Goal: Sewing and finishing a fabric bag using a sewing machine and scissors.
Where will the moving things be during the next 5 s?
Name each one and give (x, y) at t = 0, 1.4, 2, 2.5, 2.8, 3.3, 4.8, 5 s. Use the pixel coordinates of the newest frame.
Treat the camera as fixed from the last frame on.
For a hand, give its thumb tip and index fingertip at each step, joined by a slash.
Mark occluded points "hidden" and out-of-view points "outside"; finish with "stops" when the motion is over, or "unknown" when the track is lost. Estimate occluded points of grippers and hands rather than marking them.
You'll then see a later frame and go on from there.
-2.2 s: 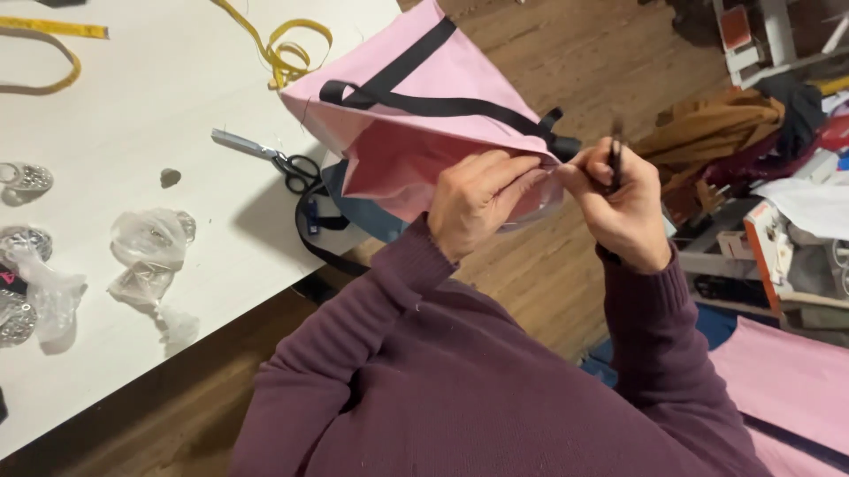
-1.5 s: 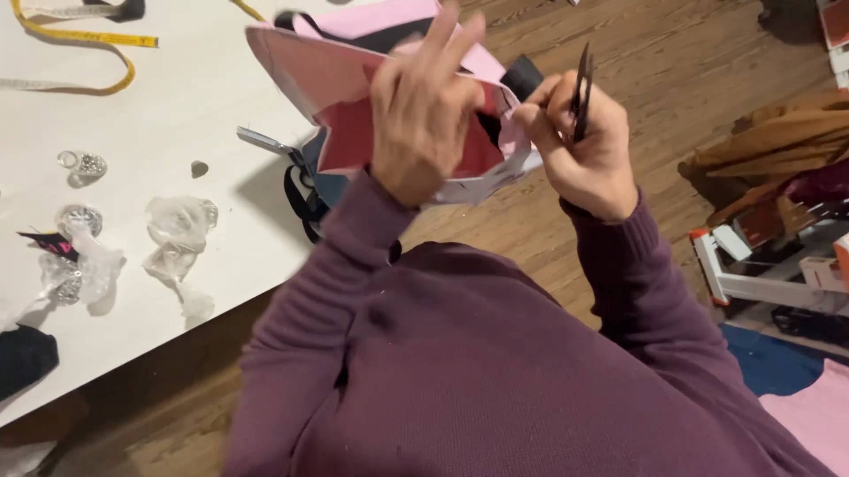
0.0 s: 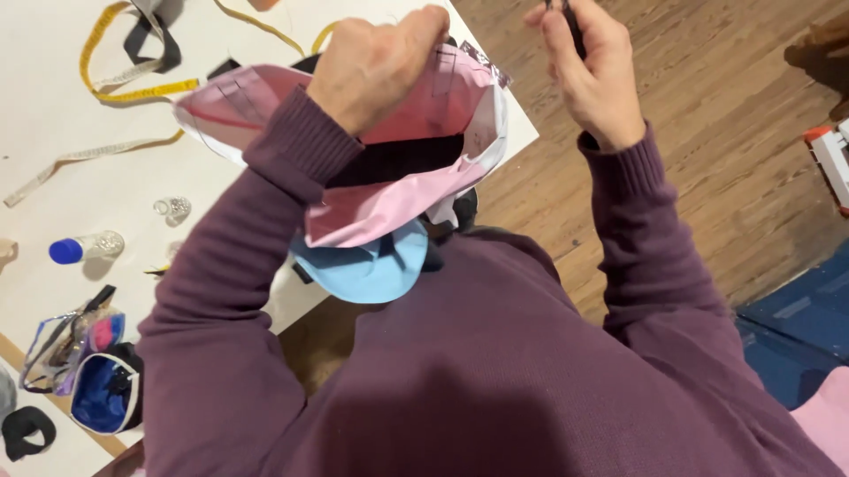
pink fabric bag with black straps and blue pocket: (371, 152) (364, 134) (355, 118) (352, 119) (344, 126) (352, 136) (344, 173) (344, 174)
small black thread snips: (570, 21) (498, 9) outside (449, 61) (437, 46) (413, 18) (257, 102) (258, 111)
left hand: (428, 36)/(426, 30) (285, 129)/(260, 123) (436, 84)/(427, 94) (433, 115)/(422, 118) (426, 119)/(413, 121) (235, 177)/(229, 171) (216, 121)/(205, 125) (217, 127)/(207, 133)
right hand: (549, 16)/(536, 35) (475, 39)/(468, 39) (476, 31)/(469, 32) (466, 42)/(439, 23) (457, 80)/(443, 63) (428, 47)/(412, 11) (271, 108)/(300, 77) (264, 112)/(295, 84)

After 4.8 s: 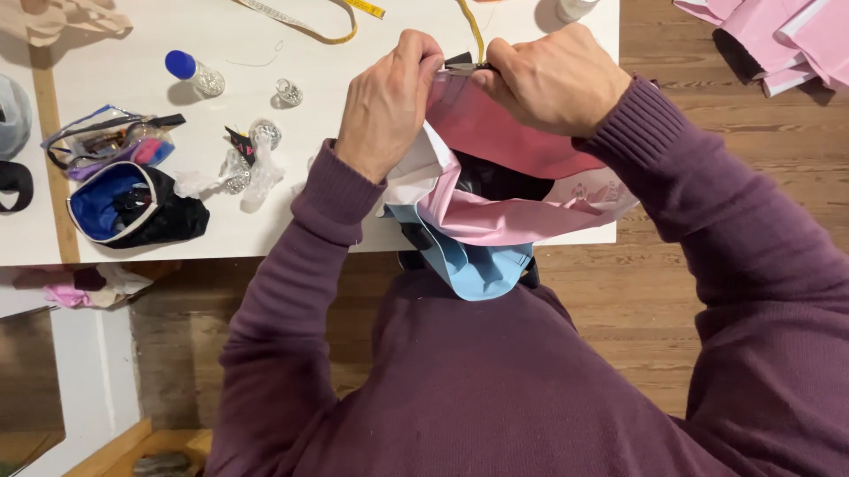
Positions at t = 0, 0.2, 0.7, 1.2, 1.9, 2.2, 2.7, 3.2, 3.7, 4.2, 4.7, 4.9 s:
pink fabric bag with black straps and blue pocket: (497, 166) (496, 166) (500, 149) (510, 157) (517, 159) (517, 159) (494, 148) (503, 157) (500, 156) (500, 157) (497, 175) (498, 175)
small black thread snips: (471, 66) (464, 73) (516, 19) (516, 25) (500, 99) (476, 89) (546, 4) (489, 59) (474, 65) (475, 65) (495, 108) (506, 145)
left hand: (438, 58)/(426, 55) (434, 63)/(421, 61) (358, 38)/(326, 2) (442, 61)/(447, 51) (448, 93)/(447, 92) (451, 99)/(446, 97) (323, 57)/(294, 32) (439, 47)/(442, 60) (442, 57)/(451, 66) (441, 59)/(451, 67) (454, 141)/(454, 96) (447, 157)/(452, 83)
right hand: (479, 78)/(516, 72) (471, 77)/(508, 73) (489, 54)/(493, 18) (483, 57)/(513, 40) (501, 87)/(508, 122) (490, 88)/(499, 120) (505, 36)/(514, 1) (494, 66)/(508, 51) (475, 82)/(495, 65) (480, 80)/(497, 66) (489, 135)/(508, 107) (487, 149)/(491, 131)

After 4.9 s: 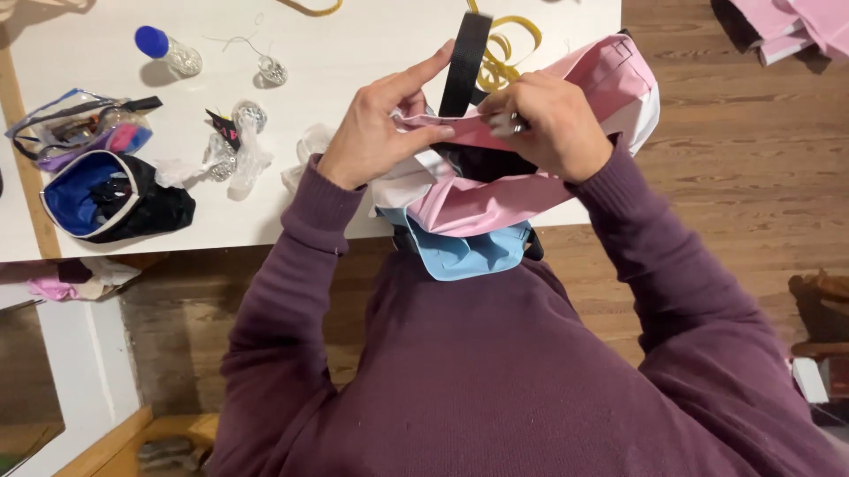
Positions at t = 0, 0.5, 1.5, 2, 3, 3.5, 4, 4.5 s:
pink fabric bag with black straps and blue pocket: (501, 156) (500, 174) (482, 199) (481, 197) (476, 172) (476, 164) (473, 165) (459, 169)
small black thread snips: (509, 125) (524, 204) (471, 191) (529, 199) (462, 202) (452, 196) (480, 157) (476, 169)
left hand: (447, 138)/(451, 57) (443, 187)/(445, 184) (422, 212)/(422, 210) (425, 211)/(430, 210) (415, 209)/(422, 201) (423, 141)/(412, 141) (431, 143)/(420, 143) (436, 167)/(425, 164)
right hand: (489, 128)/(493, 110) (490, 182)/(524, 183) (449, 205)/(443, 177) (503, 207)/(506, 205) (466, 189)/(455, 170) (462, 182)/(448, 164) (481, 157)/(490, 149) (465, 173)/(495, 168)

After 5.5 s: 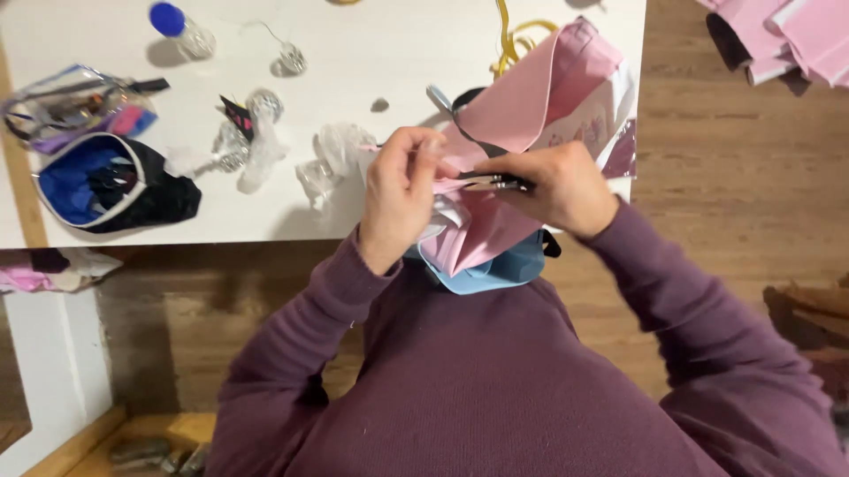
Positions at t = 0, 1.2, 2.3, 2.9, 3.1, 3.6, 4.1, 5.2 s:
pink fabric bag with black straps and blue pocket: (497, 159) (490, 174) (483, 174) (495, 160) (478, 146) (489, 124) (488, 143) (508, 161)
small black thread snips: (496, 182) (510, 163) (497, 165) (697, 103) (638, 144) (639, 158) (641, 137) (610, 146)
left hand: (434, 144)/(438, 136) (468, 173)/(467, 168) (470, 175)/(464, 172) (427, 143)/(424, 131) (369, 89)/(359, 92) (593, 173)/(569, 125) (570, 154)/(571, 137) (573, 167)/(583, 148)
right hand: (495, 198)/(483, 168) (517, 166)/(537, 166) (509, 167)/(527, 167) (646, 97)/(683, 104) (593, 145)/(634, 144) (612, 167)/(614, 173) (595, 151)/(622, 135) (597, 159)/(611, 141)

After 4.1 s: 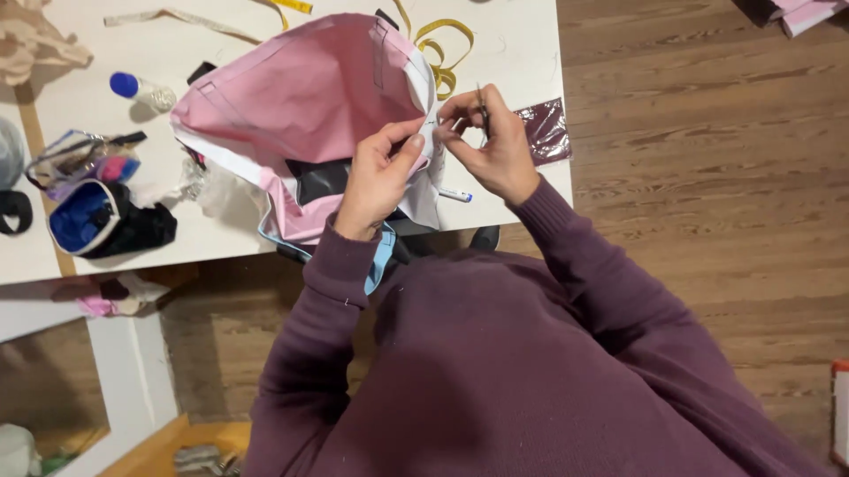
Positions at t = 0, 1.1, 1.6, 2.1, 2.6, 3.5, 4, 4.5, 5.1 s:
pink fabric bag with black straps and blue pocket: (318, 139) (326, 153) (271, 118) (131, 154) (10, 111) (36, 140) (120, 119) (140, 115) (142, 108)
small black thread snips: (483, 111) (435, 124) (452, 192) (364, 72) (282, 88) (234, 97) (268, 103) (285, 84) (293, 95)
left hand: (421, 139)/(427, 122) (408, 151)/(410, 131) (293, 190)/(281, 194) (196, 211)/(196, 212) (124, 194)/(101, 187) (101, 176)/(75, 159) (161, 146)/(147, 145) (150, 142)/(115, 124) (112, 130)/(116, 134)
right hand: (442, 133)/(460, 112) (435, 139)/(425, 119) (356, 108)/(408, 138) (339, 80)/(353, 86) (241, 130)/(272, 124) (200, 140)/(239, 141) (226, 136)/(265, 143) (247, 117)/(290, 119) (249, 115)/(297, 128)

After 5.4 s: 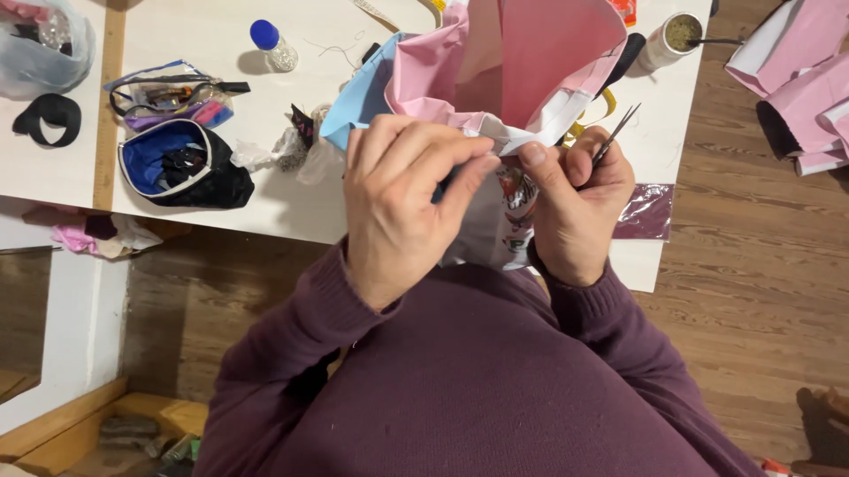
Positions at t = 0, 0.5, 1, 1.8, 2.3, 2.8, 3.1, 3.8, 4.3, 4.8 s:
pink fabric bag with black straps and blue pocket: (484, 117) (485, 105) (479, 94) (489, 103) (475, 123) (476, 125) (473, 131) (467, 114) (460, 122) (463, 131)
small black thread snips: (606, 146) (592, 148) (583, 143) (626, 100) (584, 74) (573, 88) (555, 80) (532, 72) (529, 82) (532, 86)
left hand: (492, 162)/(477, 147) (404, 113)/(392, 120) (470, 155)/(458, 147) (478, 126)/(485, 118) (481, 108)/(488, 88) (473, 139)/(489, 114) (444, 139)/(454, 112) (448, 150)/(456, 130) (451, 128)/(448, 76) (454, 112)/(441, 48)
right hand: (535, 150)/(579, 177) (523, 153)/(564, 177) (516, 153)/(556, 174) (559, 93)/(586, 119) (523, 130)/(564, 118) (516, 138)/(557, 133) (504, 136)/(550, 134) (489, 125)/(532, 121) (486, 135)/(528, 130) (491, 141)/(533, 133)

